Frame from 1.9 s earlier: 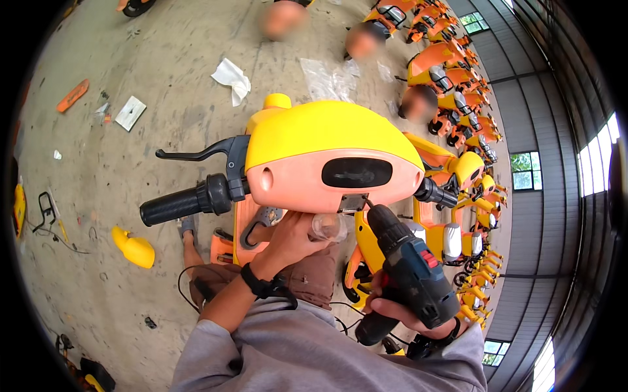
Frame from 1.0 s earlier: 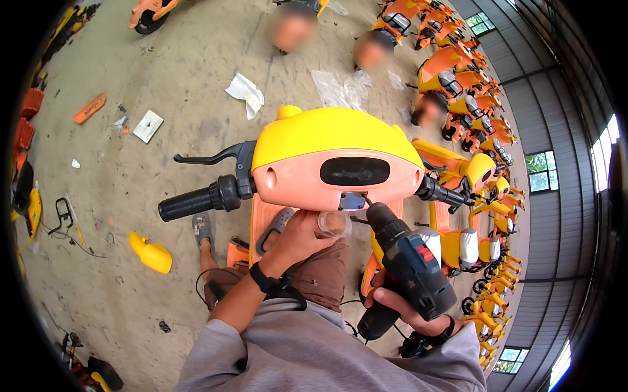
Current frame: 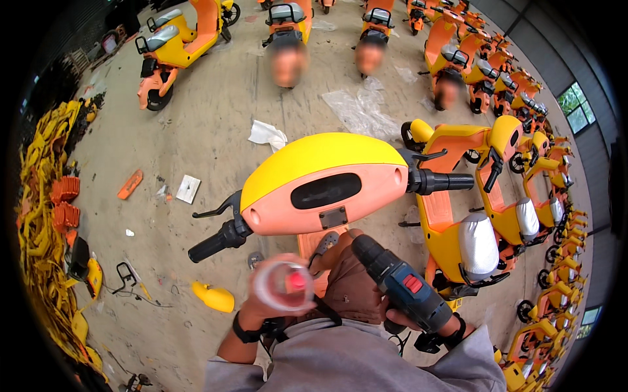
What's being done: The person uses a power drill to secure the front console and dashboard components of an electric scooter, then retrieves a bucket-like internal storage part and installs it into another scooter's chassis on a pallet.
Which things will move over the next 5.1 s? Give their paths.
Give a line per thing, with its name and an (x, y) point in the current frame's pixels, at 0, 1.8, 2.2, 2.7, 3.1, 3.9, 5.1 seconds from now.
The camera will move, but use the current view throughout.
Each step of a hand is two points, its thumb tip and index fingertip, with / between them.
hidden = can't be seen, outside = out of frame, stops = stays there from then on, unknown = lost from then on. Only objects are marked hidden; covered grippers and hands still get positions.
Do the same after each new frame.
blue and black cordless drill: (404, 284) (347, 303) (350, 303) (335, 288) (348, 294) (359, 299) (357, 312)
clear cut-off plastic bottle with red cap: (286, 286) (173, 227) (173, 229) (174, 220) (287, 273) (320, 253) (327, 251)
left hand: (315, 306)/(292, 256) (189, 245)/(187, 211) (188, 248)/(178, 204) (189, 241)/(185, 203) (280, 286)/(288, 253) (316, 267)/(320, 246) (326, 262)/(328, 248)
right hand: (381, 316)/(378, 299) (328, 311)/(339, 298) (328, 311)/(339, 301) (316, 307)/(334, 291) (315, 307)/(324, 298) (318, 304)/(326, 302) (320, 319)/(331, 312)

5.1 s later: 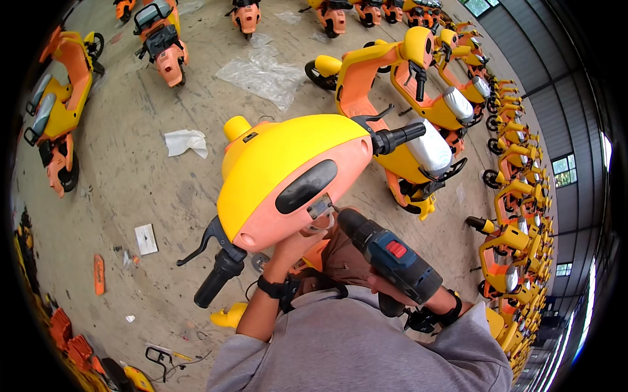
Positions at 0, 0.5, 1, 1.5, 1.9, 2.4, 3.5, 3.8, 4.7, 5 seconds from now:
blue and black cordless drill: (391, 260) (394, 268) (374, 258) (370, 261) (371, 260) (364, 269) (370, 263) (370, 263) (373, 263) (375, 264)
clear cut-off plastic bottle with red cap: (319, 222) (319, 235) (306, 244) (304, 241) (304, 238) (302, 240) (299, 237) stops
left hand: (324, 232)/(318, 219) (326, 247)/(321, 222) (314, 256)/(302, 227) (315, 254)/(304, 228) (313, 250)/(305, 228) (314, 245)/(308, 228) (314, 246)/(304, 227) (313, 247)/(304, 229) (310, 243)/(303, 228) (309, 242)/(301, 226)
right hand: (369, 283)/(372, 272) (374, 290)/(373, 280) (361, 276)/(359, 269) (358, 279)/(358, 268) (357, 280)/(357, 271) (354, 284)/(356, 276) (356, 289)/(358, 277) (355, 289)/(358, 276) (358, 290)/(360, 276) (361, 291)/(361, 274)

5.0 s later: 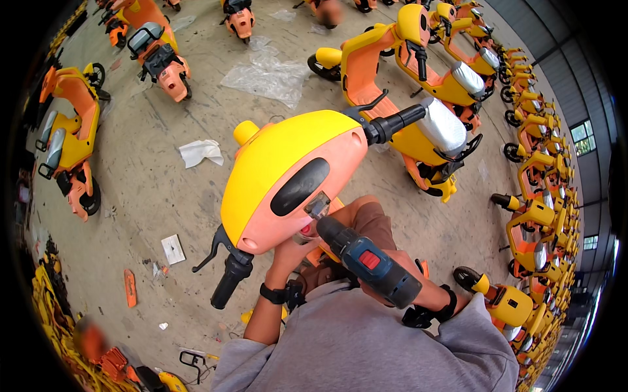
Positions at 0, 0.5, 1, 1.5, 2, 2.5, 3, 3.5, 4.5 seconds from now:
blue and black cordless drill: (371, 262) (390, 263) (438, 272) (405, 282) (407, 280) (422, 282) (448, 285) (448, 285) (411, 292)
clear cut-off plastic bottle with red cap: (308, 232) (308, 235) (325, 239) (326, 238) (318, 240) (310, 237) (299, 242) (333, 238) (354, 246)
left hand: (320, 238)/(311, 224) (320, 246)/(309, 223) (330, 255)/(328, 229) (332, 256)/(332, 227) (328, 256)/(323, 227) (322, 252)/(314, 225) (313, 255)/(302, 221) (336, 254)/(339, 227) (353, 256)/(361, 238)
right hand: (366, 288)/(365, 270) (378, 283)/(377, 263) (425, 278)/(436, 270) (389, 297)/(404, 287) (402, 283)/(410, 278) (329, 229)/(334, 215) (310, 216)/(313, 204) (372, 243)/(374, 235) (389, 291)/(403, 288)

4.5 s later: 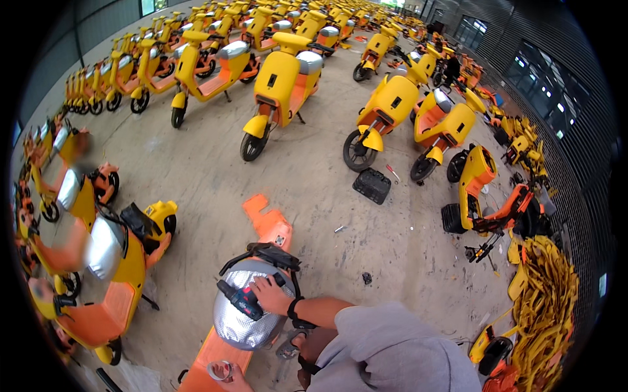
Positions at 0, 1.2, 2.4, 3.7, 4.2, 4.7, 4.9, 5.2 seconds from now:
blue and black cordless drill: (243, 298) (247, 311) (240, 302) stops
clear cut-off plastic bottle with red cap: (222, 370) (228, 372) outside outside outside outside stops
left hand: (231, 369)/(213, 365) (242, 371)/(220, 362) outside outside outside outside outside outside
right hand: (260, 298)/(251, 283) (312, 290)/(309, 284) (267, 291)/(250, 279) (265, 282)/(246, 268) (265, 285)/(247, 268) (263, 290)/(248, 269) (264, 287)/(251, 277) (264, 286)/(254, 275)

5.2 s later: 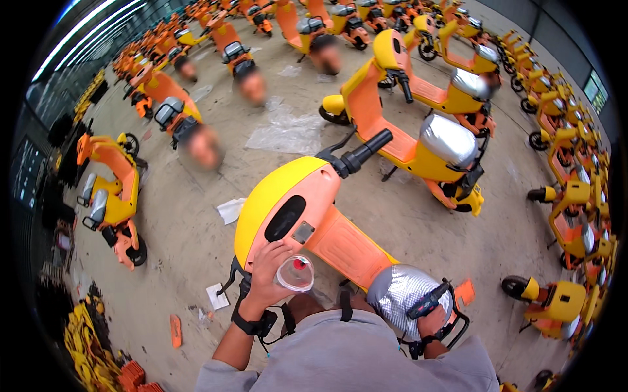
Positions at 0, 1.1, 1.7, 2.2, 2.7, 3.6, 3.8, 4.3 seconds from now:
blue and black cordless drill: (428, 303) (385, 270) (388, 272) (378, 266) (361, 265) (360, 255) (344, 257) (343, 261)
clear cut-off plastic bottle with red cap: (295, 273) (306, 274) (314, 271) (316, 267) (310, 269) (314, 278) stops
left hand: (306, 282)/(294, 253) (313, 286)/(298, 257) (317, 281)/(304, 247) (316, 276)/(305, 246) (315, 278)/(303, 252) (317, 286)/(306, 258) stops
right hand: (425, 316)/(437, 309) (380, 284)/(376, 279) (384, 278)/(381, 272) (376, 281)/(377, 275) (362, 282)/(360, 261) (361, 278)/(360, 269) (353, 286)/(355, 272) (359, 290)/(364, 273)

